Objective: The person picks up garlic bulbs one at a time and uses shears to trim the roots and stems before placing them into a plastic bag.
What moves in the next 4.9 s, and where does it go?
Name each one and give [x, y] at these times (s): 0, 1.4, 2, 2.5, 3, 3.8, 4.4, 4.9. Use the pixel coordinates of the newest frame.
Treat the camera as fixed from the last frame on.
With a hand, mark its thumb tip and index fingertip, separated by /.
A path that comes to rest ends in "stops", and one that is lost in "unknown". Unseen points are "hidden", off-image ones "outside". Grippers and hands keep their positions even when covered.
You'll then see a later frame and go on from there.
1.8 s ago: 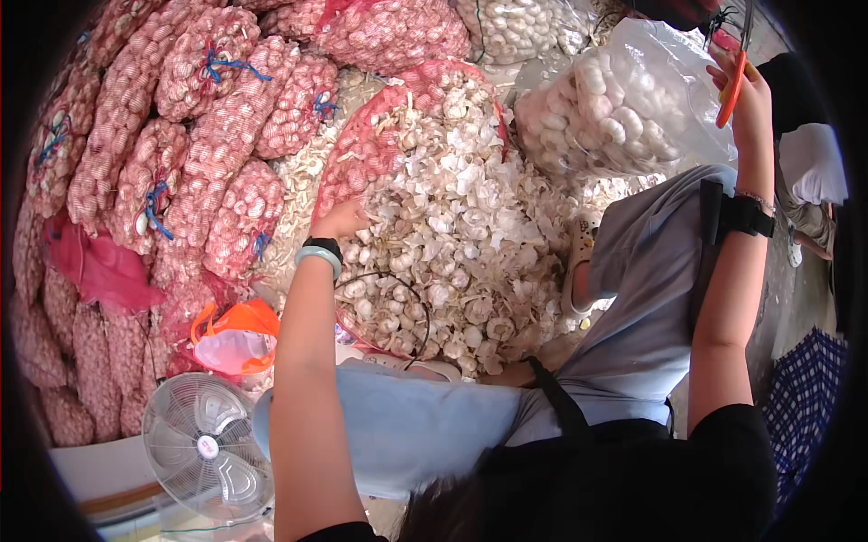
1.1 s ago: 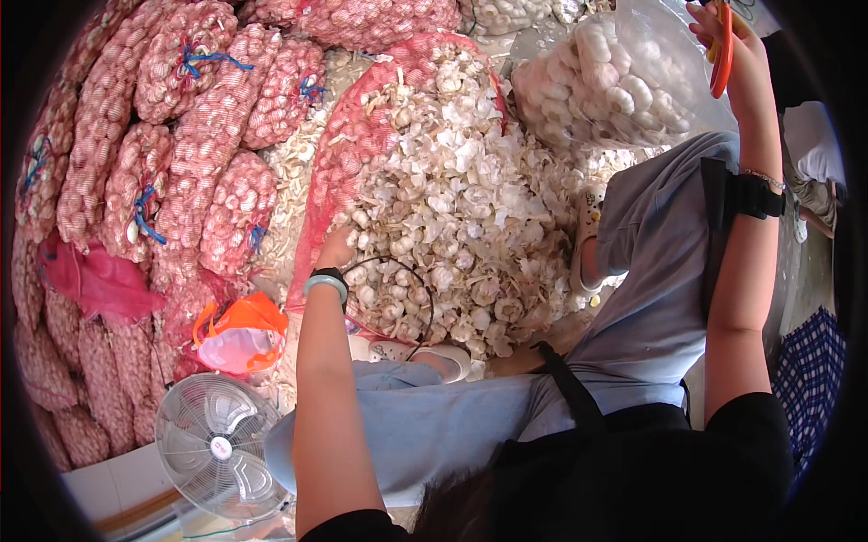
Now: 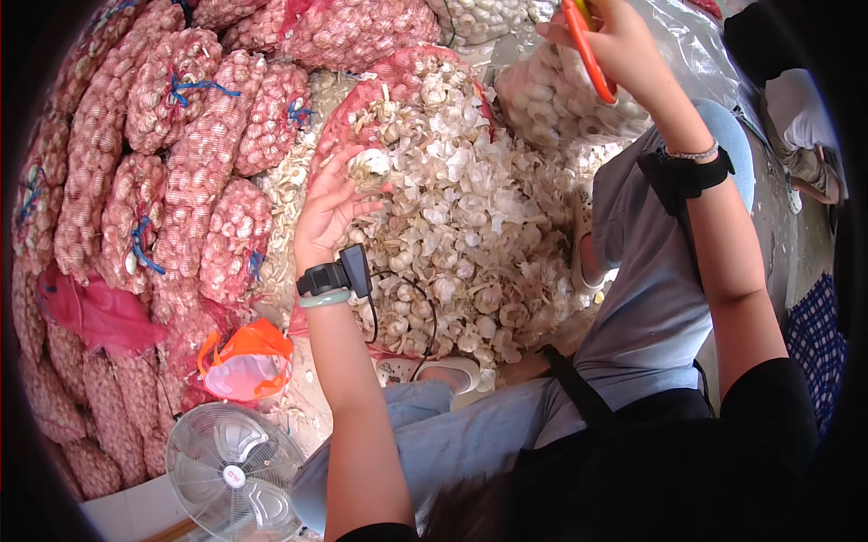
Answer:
shears with orange and yellow handles: [579, 24] [481, 120] [472, 134] [470, 122] [463, 138] [465, 144] [474, 132] [736, 4]
white garlic bulb: [369, 168] [405, 135] [404, 141] [395, 142] [391, 155] [396, 151] [407, 154] [406, 158]
left hand: [354, 179]/[362, 150] [381, 127]/[406, 122] [384, 134]/[398, 126] [371, 135]/[390, 128] [360, 139]/[405, 136] [389, 142]/[405, 141] [401, 160]/[413, 142] [410, 175]/[412, 145]
right hand: [561, 19]/[588, 8] [472, 167]/[509, 121] [461, 168]/[501, 137] [460, 156]/[497, 130] [468, 173]/[482, 117] [460, 172]/[496, 154] [462, 135]/[495, 169] outside

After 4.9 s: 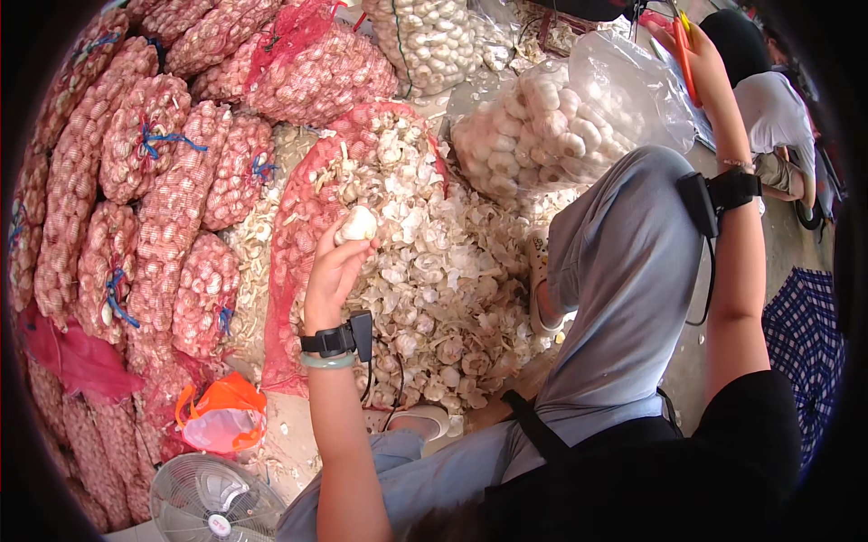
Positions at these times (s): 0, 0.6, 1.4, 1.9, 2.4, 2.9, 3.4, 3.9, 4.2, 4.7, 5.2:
shears with orange and yellow handles: [679, 30] [636, 79] [594, 69] [582, 76] [593, 77] [671, 174] [657, 204] [708, 228] [747, 183] outside [736, 97]
white garlic bulb: [357, 226] [370, 227] [469, 184] [510, 165] [556, 146] [604, 128] [636, 165] [708, 101] [633, 5] [354, 59] outside
clear plastic bag partly filled with garlic: [563, 125] [545, 138] [584, 133] [613, 150] [615, 149] [616, 155] [595, 153] [663, 152] [675, 105] [536, 75] [643, 82]
left hand: [361, 244]/[363, 212] [372, 240]/[373, 213] [483, 166]/[484, 172] [593, 163]/[573, 154] [595, 126]/[590, 141] [623, 123]/[602, 139] [652, 143]/[643, 171] [700, 39]/[707, 75] outside [314, 26]/[349, 25] outside
right hand: [657, 24]/[661, 25] [627, 105]/[631, 103] [585, 76]/[585, 89] [579, 84]/[583, 92] [591, 84]/[589, 95] [657, 173]/[666, 191] [637, 194]/[639, 191] [680, 222]/[688, 214] [718, 181]/[728, 174] [596, 21]/[609, 9] [705, 101]/[707, 95]

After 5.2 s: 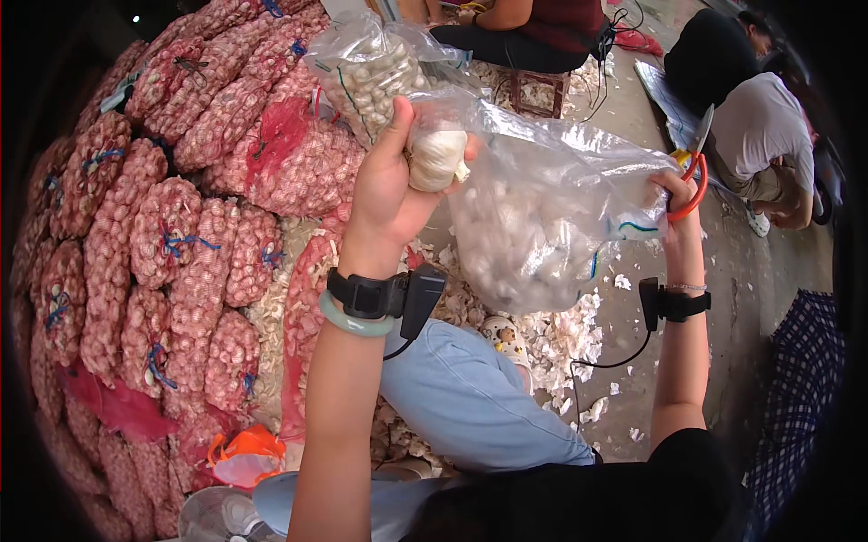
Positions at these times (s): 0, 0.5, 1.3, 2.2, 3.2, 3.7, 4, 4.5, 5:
shears with orange and yellow handles: [694, 160] [634, 146] [543, 104] [624, 146] [528, 125] [506, 106] [526, 118] [639, 257] [594, 226]
white garlic bulb: [437, 156] [348, 192] [301, 245] [342, 274] [344, 341] [358, 313] [371, 306] [377, 313] [383, 322]
clear plastic bag partly filled with garlic: [536, 217] [509, 227] [451, 229] [503, 254] [460, 249] [453, 238] [460, 244] [517, 243] [479, 232]
left hand: [401, 105]/[453, 119] [304, 158]/[344, 153] [271, 222]/[285, 227] [319, 238]/[341, 231] [346, 313]/[356, 322] [370, 291]/[374, 294] [386, 290]/[385, 282] [410, 296]/[412, 283] [402, 307]/[403, 301]
right hand: [655, 176]/[659, 167] [602, 178]/[616, 166] [506, 148]/[517, 121] [591, 178]/[597, 156] [494, 168]/[508, 162] [473, 148]/[478, 138] [498, 154]/[499, 148] [631, 232]/[625, 231] [551, 220]/[556, 220]

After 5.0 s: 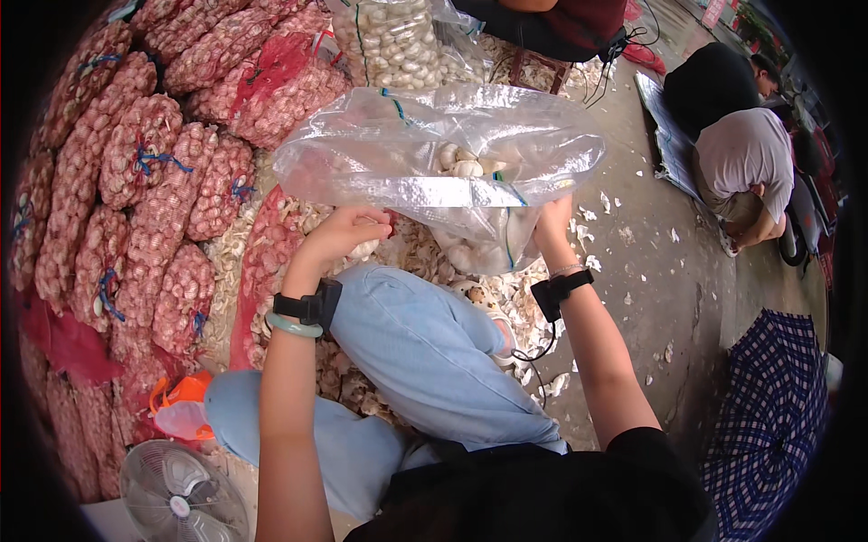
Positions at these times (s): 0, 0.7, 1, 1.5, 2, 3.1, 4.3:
shears with orange and yellow handles: [584, 196] [520, 142] [509, 134] [478, 126] [483, 175] [491, 161] [329, 368]
white garlic bulb: [364, 247] [346, 238] [297, 235] [346, 218] hidden hidden [284, 248]
clear plastic bag partly filled with garlic: [468, 183] [438, 169] [421, 170] [409, 166] [418, 187] [406, 184] [369, 200]
left hand: [387, 233]/[387, 229] [365, 219]/[365, 224] [309, 210]/[315, 214] [368, 191]/[362, 203] [366, 184]/[363, 191] [378, 194]/[374, 199] [300, 221]/[297, 226]
right hand: [543, 183]/[546, 186] [500, 157]/[522, 161] [488, 149]/[511, 154] [457, 151]/[485, 147] [464, 190]/[483, 194] [480, 171]/[491, 167] [384, 349]/[387, 351]

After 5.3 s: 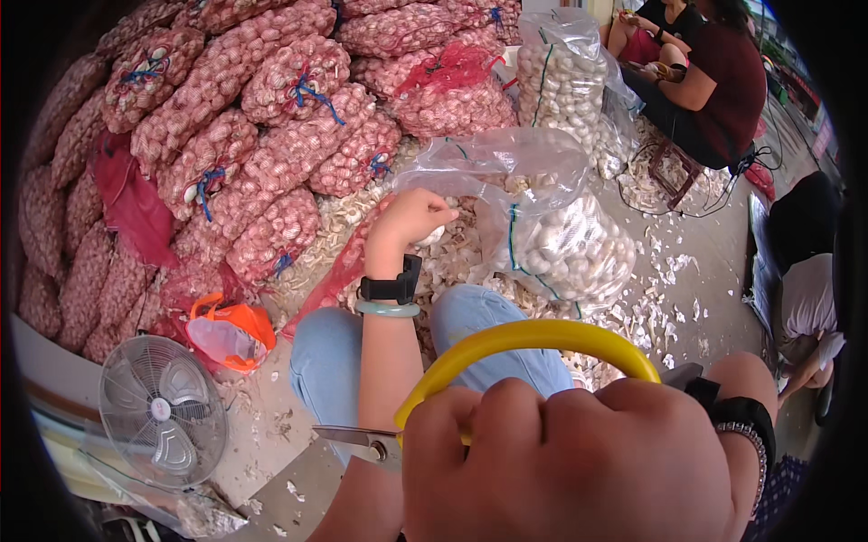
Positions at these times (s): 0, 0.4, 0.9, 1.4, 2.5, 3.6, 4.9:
shears with orange and yellow handles: [400, 449] [315, 420] [470, 433] [444, 223] [405, 209] [401, 223] [391, 229]
white garlic bulb: [430, 232] [393, 231] [366, 180] [317, 246] [322, 225] [325, 227] [330, 241]
left hand: [442, 214]/[433, 215] [420, 212]/[413, 212] [376, 148]/[391, 162] [310, 235]/[326, 229] [316, 237]/[322, 206] [315, 225]/[330, 217] [321, 245]/[337, 228]
right hand: [467, 431]/[477, 416] [391, 429]/[391, 414] [547, 440]/[556, 419] [443, 303]/[457, 216] [418, 266]/[415, 197] [395, 249]/[415, 212] [384, 278]/[400, 223]

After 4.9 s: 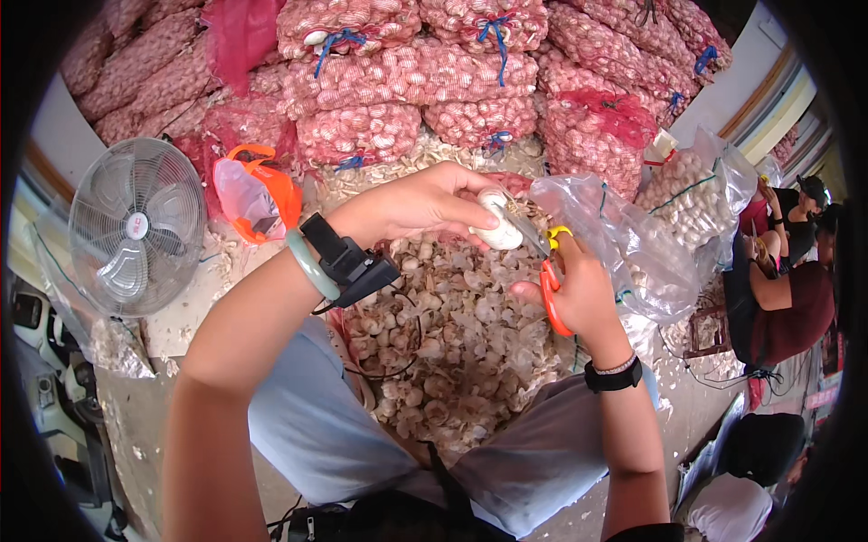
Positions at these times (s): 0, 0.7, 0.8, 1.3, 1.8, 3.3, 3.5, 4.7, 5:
shears with orange and yellow handles: [547, 251] [568, 242] [567, 240] [566, 239] [560, 247] [592, 270] [584, 275] [615, 248] [597, 248]
white garlic bulb: [499, 222] [498, 181] [494, 180] [490, 178] [496, 184] [521, 271] [523, 270] [536, 286] [540, 264]
left hand: [495, 222]/[509, 212] [489, 157]/[499, 176] [489, 157]/[502, 173] [481, 154]/[502, 171] [489, 161]/[510, 173] [540, 237]/[529, 258] [539, 237]/[530, 255] [559, 248]/[545, 286] [550, 228]/[547, 256]
right hand: [512, 289]/[553, 250] [530, 271]/[573, 248] [526, 273]/[578, 235] [532, 270]/[578, 236] [529, 273]/[577, 249] [536, 278]/[565, 254] [541, 282]/[562, 262] [574, 258]/[589, 253] [548, 270]/[566, 267]

